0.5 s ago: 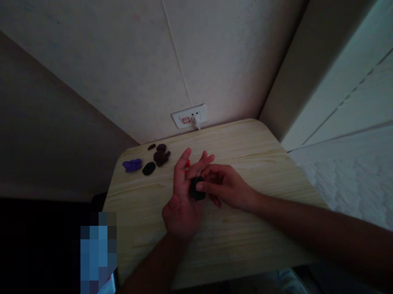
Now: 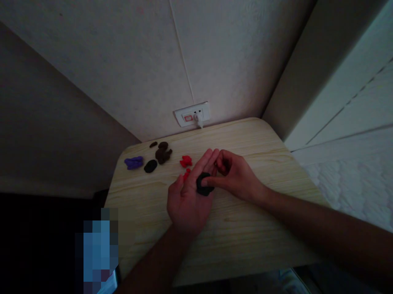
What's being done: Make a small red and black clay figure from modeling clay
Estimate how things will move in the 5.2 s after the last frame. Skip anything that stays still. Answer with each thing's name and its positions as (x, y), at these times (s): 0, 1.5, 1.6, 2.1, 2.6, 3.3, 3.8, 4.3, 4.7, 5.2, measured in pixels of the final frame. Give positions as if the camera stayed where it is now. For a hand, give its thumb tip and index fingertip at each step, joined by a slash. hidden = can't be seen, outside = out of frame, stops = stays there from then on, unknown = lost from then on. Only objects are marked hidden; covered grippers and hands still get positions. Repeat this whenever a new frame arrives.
flat black clay disc: (204, 184) (203, 181) (202, 180) (199, 181) (197, 165) (162, 155) (197, 169) (196, 170) (189, 170) (167, 162)
red clay flower with black stem: (187, 175) (187, 175) (187, 175) (187, 175) (187, 175) (188, 172) (203, 146) (198, 152) (190, 159) (168, 149)
left hand: (179, 170)/(211, 152) (173, 165)/(207, 147) (176, 165)/(206, 147) (201, 181)/(202, 147) (195, 161)/(195, 158) (165, 155)/(154, 150) (199, 168)/(195, 158) (207, 164)/(206, 160) (203, 163)/(200, 166) (178, 153)/(176, 155)
right hand: (199, 184)/(221, 171) (200, 178)/(219, 169) (200, 177)/(218, 168) (202, 181)/(204, 177) (211, 161)/(212, 163) (201, 176)/(199, 172) (209, 158)/(214, 151) (205, 166)/(212, 158) (202, 175)/(208, 165) (196, 179)/(186, 169)

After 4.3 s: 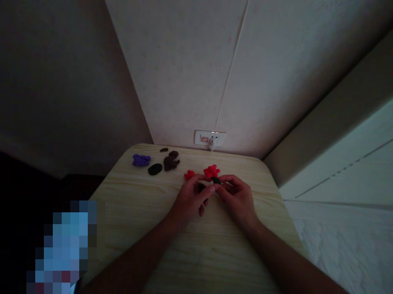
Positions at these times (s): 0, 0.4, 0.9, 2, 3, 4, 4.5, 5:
flat black clay disc: (201, 188) (197, 186) (179, 172) (183, 176) (193, 190) (195, 191) stops
red clay flower with black stem: (212, 173) (205, 176) (186, 161) (192, 166) (209, 183) (210, 182) (211, 184) (215, 187)
tiny red clay petal: hidden hidden (191, 186) hidden (224, 178) (218, 182) (219, 183) hidden
left hand: (216, 186)/(212, 181) (212, 184)/(208, 186) (192, 167)/(188, 168) (197, 174)/(194, 176) (205, 191)/(204, 184) (207, 191)/(208, 176) (207, 193)/(209, 178) (207, 197)/(212, 182)
right hand: (212, 187)/(217, 182) (208, 194)/(213, 187) (196, 197)/(190, 184) (199, 191)/(194, 190) (225, 179)/(224, 180) (218, 186)/(218, 184) (219, 187)/(217, 185) (220, 191)/(219, 179)

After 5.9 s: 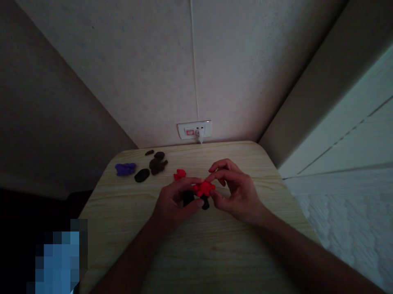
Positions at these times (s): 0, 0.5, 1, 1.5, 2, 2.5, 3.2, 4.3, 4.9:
red clay flower with black stem: (204, 189) (205, 190) (202, 186) (200, 182) (200, 183) (202, 186) (203, 189) (201, 187) (202, 185)
left hand: (202, 202)/(202, 183) (203, 202)/(202, 183) (202, 198)/(199, 179) (201, 194)/(198, 176) (203, 196)/(200, 178) (204, 201)/(203, 181) (206, 202)/(200, 187) (204, 197)/(198, 184) (204, 197)/(199, 181)
right hand: (210, 192)/(206, 184) (211, 191)/(206, 185) (212, 186)/(206, 177) (211, 183)/(208, 180) (210, 186)/(207, 184) (210, 187)/(207, 181) stops

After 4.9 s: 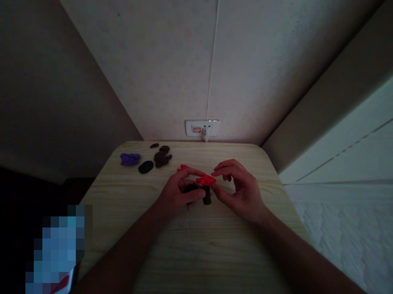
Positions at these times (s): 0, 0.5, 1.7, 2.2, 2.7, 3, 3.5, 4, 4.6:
tiny red clay petal: hidden hidden hidden hidden (211, 192) (207, 189) (207, 186) (206, 184) (217, 174)
left hand: (208, 193)/(203, 178) (210, 193)/(205, 177) (211, 191)/(204, 176) (209, 187)/(203, 173) (205, 185)/(200, 172) (204, 185)/(202, 172) (205, 186)/(203, 173) (205, 186)/(202, 173) (202, 187)/(203, 176)
right hand: (213, 185)/(211, 176) (213, 185)/(211, 183) (215, 183)/(211, 182) (238, 172)/(226, 168) (220, 175)/(218, 173) (210, 186)/(211, 186) (208, 186)/(207, 186) (209, 185)/(208, 186) (219, 174)/(216, 173)

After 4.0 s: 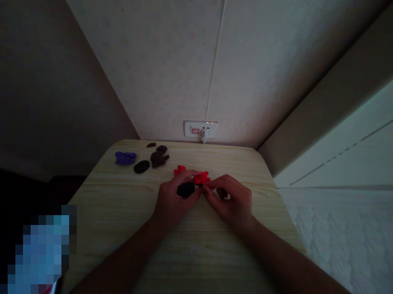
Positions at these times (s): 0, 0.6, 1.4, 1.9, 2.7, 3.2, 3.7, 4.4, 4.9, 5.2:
flat black clay disc: (185, 189) (185, 192) (185, 193) (188, 195) (190, 197) (191, 198) (193, 200) (194, 204) stops
red clay flower with black stem: (201, 179) (203, 182) (203, 185) (206, 187) (210, 191) (212, 192) (214, 197) (216, 202) (217, 202) (218, 206)
tiny red clay petal: (204, 186) (215, 176) (211, 181) (213, 185) hidden hidden hidden hidden hidden hidden
left hand: (202, 187)/(200, 174) (199, 188)/(200, 177) (200, 191)/(202, 181) (202, 193)/(204, 183) (204, 197)/(208, 189) (206, 199)/(210, 189) (210, 205)/(213, 192) (212, 210)/(215, 196) (214, 209)/(215, 197) (215, 213)/(217, 201)
right hand: (206, 187)/(206, 188) (217, 176)/(214, 175) (214, 182)/(211, 183) (221, 175)/(215, 178) (216, 181)/(215, 187) (218, 179)/(217, 186) (216, 184)/(216, 189) (220, 182)/(211, 189) (220, 183)/(212, 191) (222, 183)/(211, 195)

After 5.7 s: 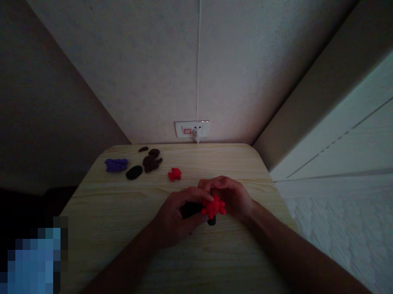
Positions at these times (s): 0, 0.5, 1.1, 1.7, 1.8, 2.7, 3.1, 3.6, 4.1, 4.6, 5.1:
flat black clay disc: (190, 210) (184, 196) (182, 194) (180, 192) (180, 192) (164, 181) (164, 181) (172, 186) (175, 187) (177, 189) (178, 191)
red clay flower with black stem: (214, 208) (204, 188) (200, 185) (196, 182) (196, 182) (176, 167) (177, 167) (187, 174) (189, 174) (192, 177) (195, 180)
tiny red clay petal: hidden hidden hidden hidden hidden hidden (201, 191) (208, 177) (203, 180) stops
left hand: (211, 215)/(212, 203) (202, 198)/(201, 184) (199, 193)/(197, 181) (199, 190)/(195, 178) (199, 190)/(195, 178) (181, 173)/(172, 162) (183, 174)/(174, 163) (191, 181)/(184, 169) (192, 182)/(187, 171) (194, 184)/(190, 174) (197, 188)/(194, 176)
right hand: (216, 183)/(208, 199) (214, 176)/(202, 172) (198, 191)/(205, 167) (208, 179)/(208, 182) (207, 180)/(207, 182) (204, 196)/(200, 191) (203, 193)/(202, 194) (207, 181)/(206, 177) (201, 184)/(204, 179) (202, 187)/(201, 182) (204, 188)/(201, 182)

